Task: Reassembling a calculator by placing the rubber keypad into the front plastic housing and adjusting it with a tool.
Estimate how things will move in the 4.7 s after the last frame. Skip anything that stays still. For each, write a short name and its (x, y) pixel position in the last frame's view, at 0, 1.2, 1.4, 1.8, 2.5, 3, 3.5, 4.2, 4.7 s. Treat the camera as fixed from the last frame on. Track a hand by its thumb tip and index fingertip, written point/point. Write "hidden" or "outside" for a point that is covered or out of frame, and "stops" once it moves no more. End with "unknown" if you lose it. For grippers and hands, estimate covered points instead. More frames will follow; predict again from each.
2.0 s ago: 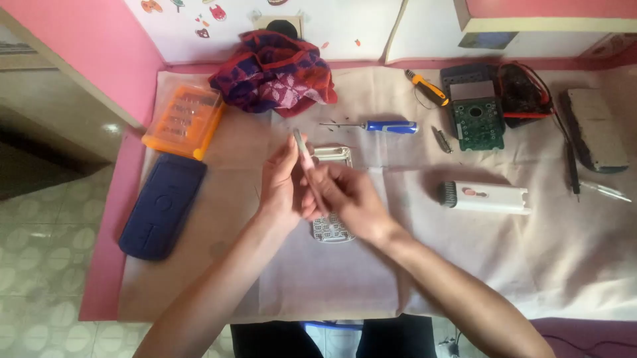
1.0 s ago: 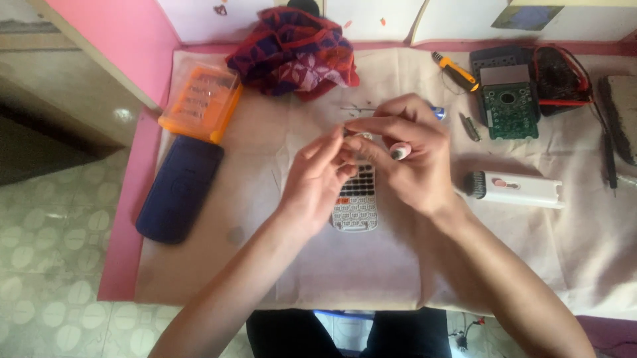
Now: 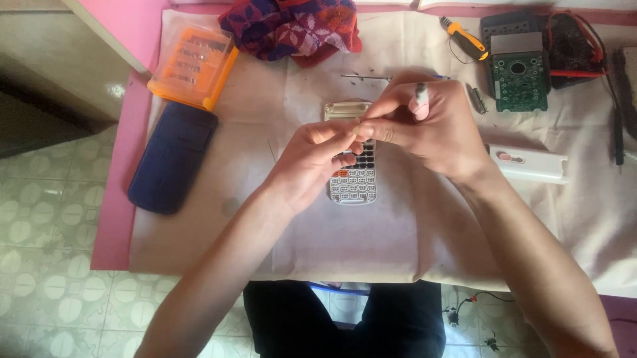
pink cleaning pen with grey tip: (421, 107) (375, 161) (373, 168) (376, 172) (378, 179) (375, 181) (389, 170) (405, 155) (401, 135)
left hand: (354, 131)/(367, 133) (331, 112)/(329, 121) (330, 113)/(329, 121) (333, 120)/(337, 122) (334, 158)/(340, 155) (337, 164)/(340, 162) (338, 157)/(336, 159) (340, 164)/(345, 164) (343, 161)/(343, 163)
right hand: (357, 129)/(363, 119) (357, 151)/(356, 149) (359, 161)/(358, 159) (360, 165)/(358, 161) (370, 169)/(363, 166) (375, 171)/(361, 164) (391, 162)/(369, 152) (410, 156)/(378, 133) (400, 142)/(384, 111)

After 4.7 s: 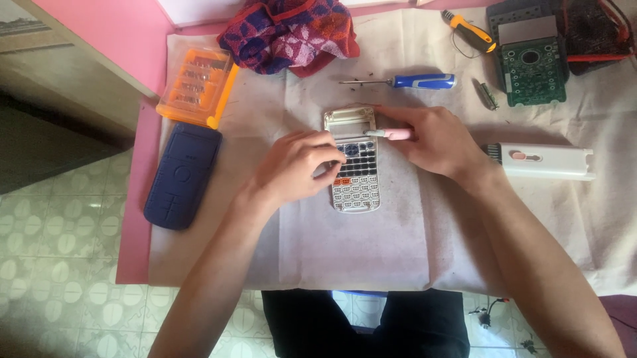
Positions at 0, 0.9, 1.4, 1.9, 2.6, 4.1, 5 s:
pink cleaning pen with grey tip: (396, 134) (402, 123) (400, 124) (395, 121) (407, 115) (428, 162) (381, 163)
small dark calculator key: hidden hidden hidden hidden hidden (373, 143) (315, 112)
left hand: (338, 164)/(338, 166) (340, 157)/(342, 155) (338, 157)/(338, 155) (339, 156)/(338, 154) (341, 163)/(338, 161) (372, 145)/(380, 136) (353, 144)/(378, 157)
right hand: (395, 141)/(378, 110) (401, 131)/(388, 101) (380, 132)/(379, 108) (370, 130)/(375, 109) (387, 118)/(393, 124) (426, 163)/(412, 207) (383, 178)/(385, 215)

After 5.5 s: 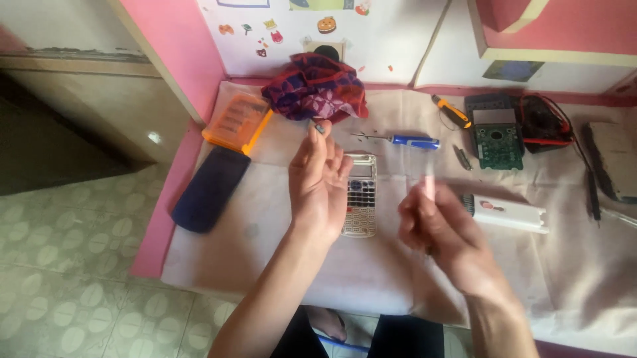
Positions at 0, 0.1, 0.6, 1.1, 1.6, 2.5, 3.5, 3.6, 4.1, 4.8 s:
pink cleaning pen with grey tip: (429, 194) (435, 195) (392, 204) (388, 171) (367, 195) (359, 196) (400, 180) (402, 180) (400, 180) (391, 185)
small dark calculator key: (320, 128) (325, 136) (360, 189) hidden hidden hidden hidden hidden hidden hidden
left hand: (314, 131)/(328, 125) (322, 141)/(334, 134) (354, 186)/(364, 196) (358, 170)/(367, 175) (352, 174)/(356, 177) (312, 155)/(311, 137) (344, 212)/(348, 198) (344, 212)/(347, 197) (337, 197)/(340, 195) (338, 197)/(339, 193)
right hand: (424, 202)/(407, 209) (423, 203)/(418, 212) (363, 187)/(364, 181) (361, 169)/(369, 165) (356, 186)/(355, 178) (365, 196)/(347, 194) (392, 179)/(380, 171) (395, 179)/(383, 172) (398, 181)/(386, 173) (387, 188)/(377, 177)

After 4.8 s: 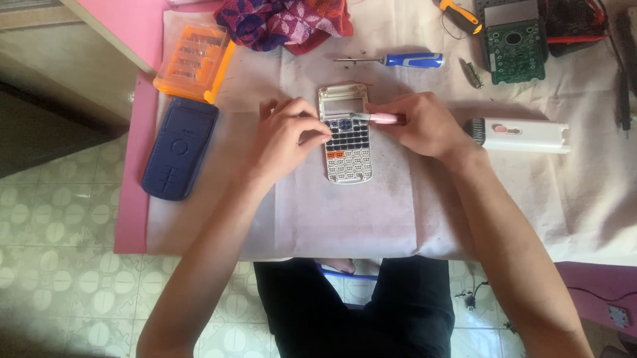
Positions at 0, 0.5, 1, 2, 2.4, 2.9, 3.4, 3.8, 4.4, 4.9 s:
pink cleaning pen with grey tip: (383, 118) (383, 119) (382, 119) (357, 118) (420, 67) (409, 73) (443, 53) (440, 77) (407, 158) (409, 145)
small dark calculator key: hidden hidden hidden hidden hidden (327, 122) (324, 122) (343, 124) (392, 130) hidden
left hand: (324, 139)/(324, 135) (325, 135)/(325, 133) (324, 134)/(323, 130) (323, 101)/(327, 106) (311, 100)/(309, 93) (321, 126)/(326, 115) (323, 126)/(324, 120) (340, 119)/(337, 107) (393, 136)/(388, 100) (400, 129)/(394, 109)
right hand: (379, 122)/(367, 111) (377, 124)/(367, 112) (377, 125)/(365, 111) (323, 123)/(328, 88) (398, 67)/(398, 72) (396, 75)/(395, 86) (424, 59)/(417, 65) (449, 80)/(416, 75) (415, 161)/(388, 161) (417, 153)/(395, 155)

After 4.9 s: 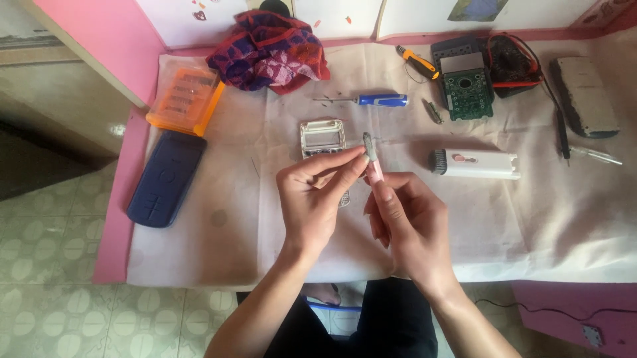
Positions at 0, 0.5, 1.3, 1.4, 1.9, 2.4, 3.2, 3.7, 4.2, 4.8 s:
pink cleaning pen with grey tip: (376, 177) (383, 190) (436, 175) (458, 179) (390, 207) (420, 206) (401, 208) (409, 255) (342, 212) (337, 182)
small dark calculator key: hidden hidden (270, 97) (268, 114) (375, 177) (358, 168) (362, 187) hidden hidden hidden
left hand: (367, 163)/(361, 147) (378, 163)/(352, 114) (275, 108)/(270, 99) (265, 116)/(261, 110) (372, 181)/(371, 171) (354, 170)/(362, 164) (357, 189)/(368, 188) (376, 239)/(375, 244) (315, 190)/(323, 204) (312, 166)/(317, 169)
right hand: (383, 184)/(365, 186) (390, 195)/(374, 208) (444, 181)/(424, 183) (465, 185)/(446, 187) (394, 212)/(380, 220) (423, 204)/(411, 221) (359, 191)/(372, 182) (391, 241)/(384, 227) (328, 202)/(326, 188) (323, 180)/(323, 162)

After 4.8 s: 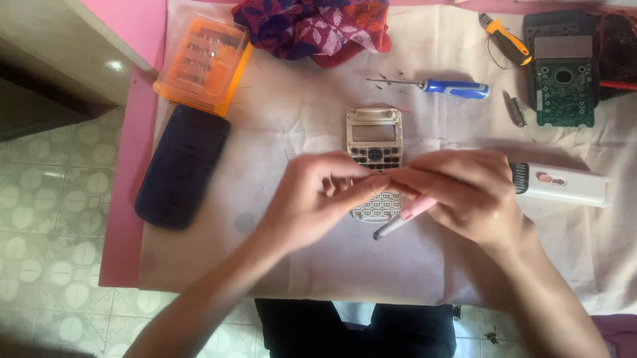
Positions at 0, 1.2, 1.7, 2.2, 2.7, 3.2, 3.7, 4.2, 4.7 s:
pink cleaning pen with grey tip: (414, 210) (368, 182) (367, 183) (390, 181) (453, 148) (430, 154) (418, 155) stops
left hand: (384, 188)/(389, 189) (347, 132)/(346, 140) (347, 145)/(348, 135) (351, 156)/(352, 137) (356, 171)/(357, 165) (356, 172)/(353, 169) stops
right hand: (393, 204)/(396, 180) (367, 167)/(363, 163) (365, 170)/(364, 163) (390, 171)/(382, 163) (443, 146)/(440, 141) (418, 161)/(422, 150) (407, 171)/(412, 155) stops

